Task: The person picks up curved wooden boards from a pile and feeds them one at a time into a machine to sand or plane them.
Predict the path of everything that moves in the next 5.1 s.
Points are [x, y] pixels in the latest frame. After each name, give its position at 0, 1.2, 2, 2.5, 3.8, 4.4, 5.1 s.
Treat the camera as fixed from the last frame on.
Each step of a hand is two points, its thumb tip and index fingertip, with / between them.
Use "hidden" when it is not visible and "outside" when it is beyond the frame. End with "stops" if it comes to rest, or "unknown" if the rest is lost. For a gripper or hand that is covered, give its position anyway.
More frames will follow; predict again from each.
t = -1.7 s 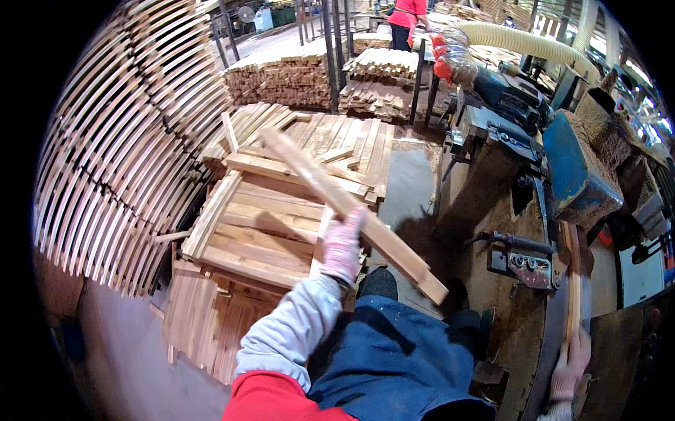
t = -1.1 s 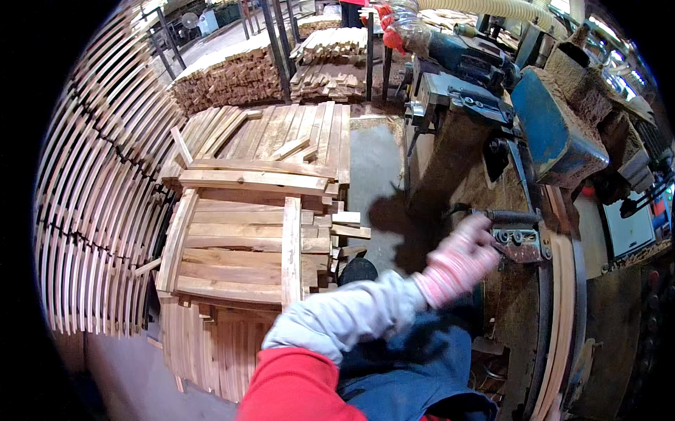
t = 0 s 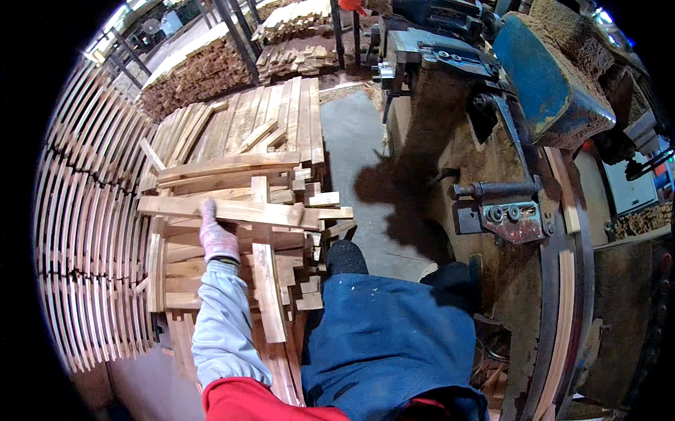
curved wooden board: [563, 328] [556, 161] hidden hidden hidden hidden hidden
curved wooden board: [230, 215] [562, 324] [562, 183] [549, 156] hidden hidden hidden
curved wooden board: [224, 207] [569, 319] [577, 222] [571, 258] hidden hidden hidden
curved wooden board: [227, 175] [227, 175] [227, 177] [251, 194] [584, 227] [575, 173] hidden
curved wooden board: [227, 164] [227, 164] [229, 168] [256, 184] [625, 186] [591, 329] [657, 285]
curved wooden board: [159, 263] [159, 263] [159, 263] [159, 263] [159, 263] [159, 263] [550, 201]
curved wooden board: [152, 263] [152, 263] [152, 263] [152, 263] [152, 263] [152, 263] [577, 218]
left hand: [208, 200]/[214, 197] [328, 148]/[327, 143] [213, 163]/[222, 163] [239, 185]/[248, 180] [213, 240]/[200, 235] [190, 246]/[189, 247] [505, 352]/[503, 301]
right hand: [538, 418]/[551, 407] [527, 417]/[556, 401] [549, 344]/[578, 321] [564, 352]/[574, 333] [575, 286]/[607, 270] [542, 404]/[561, 385] [508, 361]/[545, 290]

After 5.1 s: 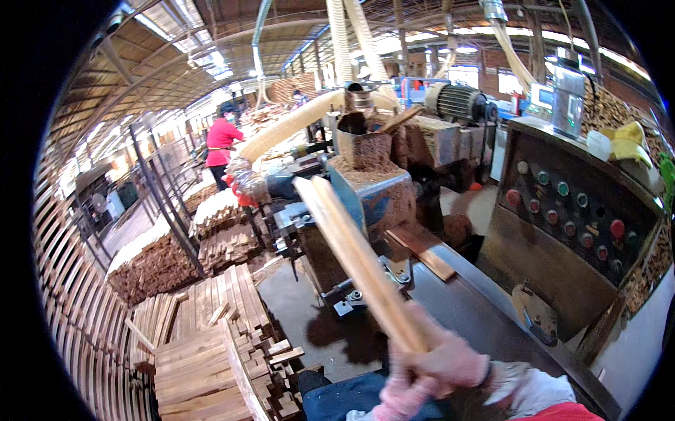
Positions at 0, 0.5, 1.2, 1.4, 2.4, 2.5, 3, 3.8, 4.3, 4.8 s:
curved wooden board: [353, 265] [490, 310] [438, 249] [426, 236] hidden hidden hidden hidden hidden hidden
curved wooden board: [369, 261] [513, 292] [459, 261] [506, 313] [424, 238] [419, 233] hidden hidden hidden hidden
curved wooden board: [239, 374] [239, 374] hidden hidden [444, 306] [488, 330] [449, 272] [401, 235] hidden hidden
curved wooden board: [243, 370] [243, 370] hidden hidden [455, 299] [497, 323] [465, 211] [457, 295] [417, 270] [417, 270]
curved wooden board: hidden hidden hidden hidden hidden hidden [220, 416] outside [308, 341] [487, 325]
curved wooden board: hidden hidden hidden hidden hidden hidden [218, 411] outside [306, 335] [507, 312]
left hand: [412, 360]/[405, 337] [373, 370]/[366, 349] [252, 367]/[231, 363] [250, 366]/[232, 363] [420, 327]/[400, 304] [393, 335]/[377, 315] outside outside [332, 341]/[330, 341] [345, 356]/[340, 350]
right hand: [401, 359]/[414, 309] [529, 380]/[543, 343] [478, 345]/[484, 310] [522, 389]/[522, 364] [494, 382]/[503, 345] [524, 397]/[535, 362] [501, 287]/[506, 259] [526, 350]/[516, 328] [429, 339]/[413, 309] [536, 379]/[546, 350]

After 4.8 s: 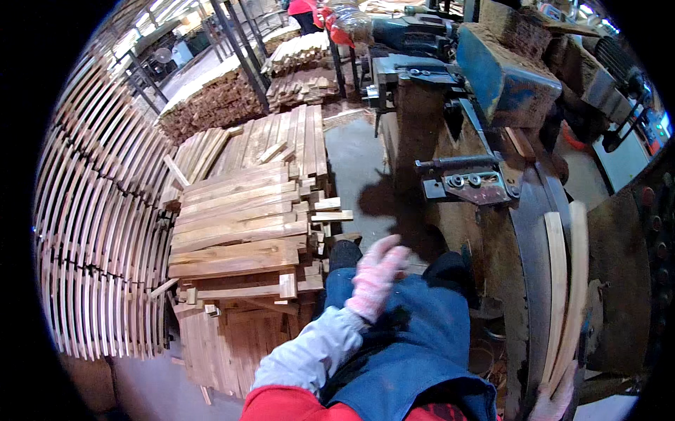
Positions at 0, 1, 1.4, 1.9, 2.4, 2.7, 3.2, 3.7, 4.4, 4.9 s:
curved wooden board: [555, 298] [517, 141] hidden hidden hidden hidden hidden hidden hidden hidden
curved wooden board: [576, 298] [556, 277] [539, 181] [517, 147] hidden hidden hidden hidden hidden hidden
curved wooden board: [234, 265] [238, 272] [304, 239] [542, 282] [541, 191] [529, 162] hidden hidden hidden hidden
curved wooden board: [234, 257] [236, 265] [300, 235] [552, 278] [583, 137] [553, 171] [550, 229] [530, 175] hidden hidden
curved wooden board: [234, 248] [234, 248] [234, 248] [234, 248] [238, 252] [240, 253] [254, 265] [428, 182] [558, 201] hidden
curved wooden board: [234, 244] [234, 244] [234, 244] [234, 244] [237, 246] [240, 248] [255, 260] [435, 175] [586, 159] [558, 232]
left hand: [403, 250]/[397, 237] [226, 263]/[233, 262] [318, 241]/[320, 244] [475, 246]/[471, 233] [245, 246]/[238, 257] [243, 243]/[247, 248] [263, 265]/[269, 263] [491, 238]/[485, 231] [263, 242]/[268, 256] [253, 229]/[260, 230]
right hand: [547, 384]/[572, 362] [552, 364]/[564, 343] [549, 228]/[550, 206] [547, 372]/[567, 345] [569, 223]/[586, 202] [560, 276]/[575, 245] [567, 310]/[570, 287] [499, 306]/[520, 252] [562, 282]/[591, 259] [542, 355]/[569, 330]

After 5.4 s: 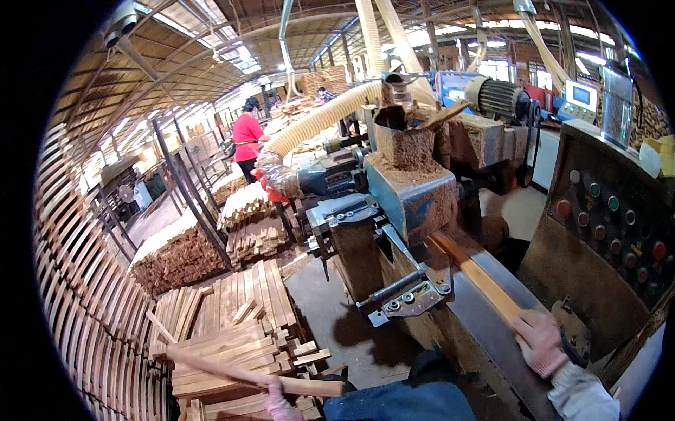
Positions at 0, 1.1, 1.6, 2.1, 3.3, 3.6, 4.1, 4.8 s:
curved wooden board: [253, 377] [487, 281] [450, 245] hidden hidden hidden hidden hidden
curved wooden board: [253, 370] [501, 216] [479, 264] hidden hidden hidden hidden hidden
curved wooden board: hidden hidden hidden [310, 384] [469, 277] [469, 277] hidden hidden
curved wooden board: hidden hidden hidden [314, 378] [470, 235] [513, 330] [472, 269] [428, 248]
curved wooden board: hidden hidden hidden hidden [233, 373] [230, 377] [253, 385] [528, 345]
left hand: [286, 384]/[276, 379] [257, 371]/[254, 367] [243, 376]/[242, 373] [286, 373]/[290, 365] [249, 367]/[257, 368] [243, 364]/[250, 374] [275, 380]/[278, 381] [361, 329]/[354, 316]
right hand: [520, 338]/[518, 324] [521, 324]/[537, 293] [493, 343]/[479, 330] [415, 329]/[408, 315] [521, 328]/[523, 307] [561, 403]/[567, 384] [522, 308]/[517, 292] [558, 417]/[575, 386]

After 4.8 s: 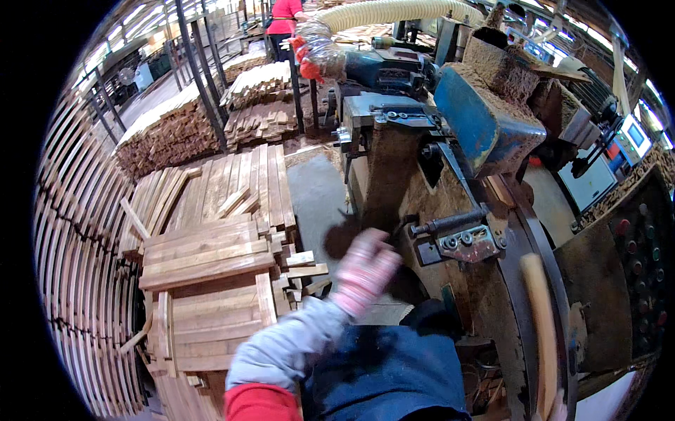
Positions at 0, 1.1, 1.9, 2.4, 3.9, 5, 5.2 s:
curved wooden board: [543, 332] [538, 295] [541, 239] hidden hidden hidden hidden
curved wooden board: [208, 276] [213, 265] [426, 212] [538, 333] hidden hidden hidden
curved wooden board: [207, 268] [213, 260] [416, 191] [554, 332] [529, 250] hidden hidden
curved wooden board: hidden hidden hidden hidden [293, 212] [538, 253] [526, 228]
curved wooden board: hidden hidden hidden hidden [317, 210] [579, 220] [559, 187]
curved wooden board: hidden hidden hidden [215, 317] [215, 317] [215, 317] [224, 306]
left hand: [391, 259]/[384, 240] [250, 265]/[236, 253] [296, 61]/[303, 64] [332, 203]/[315, 189] [330, 286]/[321, 256] [253, 321]/[237, 315] [212, 305]/[210, 314]
right hand: [540, 412]/[560, 388] [542, 390]/[555, 371] [489, 328]/[518, 278] [543, 414]/[561, 395] [547, 331]/[556, 312] [555, 308]/[580, 279] [542, 270]/[564, 243]

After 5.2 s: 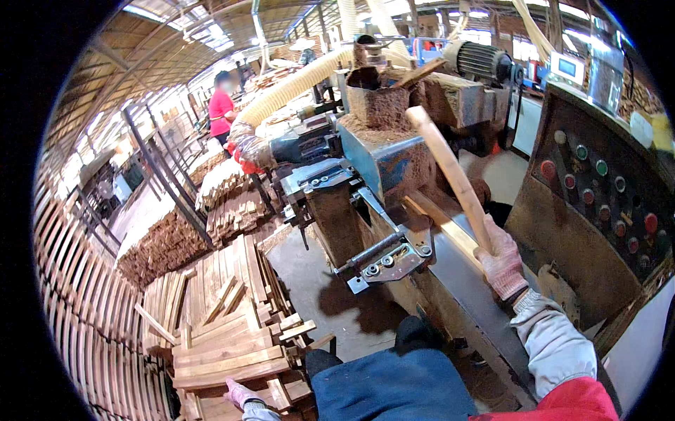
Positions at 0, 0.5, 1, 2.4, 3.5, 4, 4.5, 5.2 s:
curved wooden board: [445, 228] [422, 204] hidden hidden hidden hidden hidden hidden
curved wooden board: [456, 177] [495, 282] [433, 219] hidden hidden hidden hidden hidden
curved wooden board: [232, 374] [230, 381] [287, 327] [473, 266] [421, 209] hidden hidden hidden
curved wooden board: [229, 364] [229, 364] [229, 364] hidden [477, 299] [457, 233] hidden hidden
curved wooden board: [228, 359] [228, 359] [228, 359] hidden [487, 293] [462, 161] [471, 264] [430, 233]
curved wooden board: hidden hidden [216, 355] [216, 355] [216, 355] [216, 355] [218, 360] [275, 327]
left hand: [225, 377]/[227, 387] [215, 377]/[222, 380] [290, 329]/[291, 324] [223, 359]/[228, 359] [412, 319]/[409, 309] [279, 364]/[281, 364] [222, 351]/[230, 355] [319, 331]/[316, 339]
right hand: [482, 256]/[493, 221] [527, 351]/[530, 330] [445, 283]/[441, 255] [522, 351]/[528, 321] [533, 371]/[540, 342] [499, 268]/[509, 239] [526, 356]/[534, 326] [430, 308]/[424, 280]

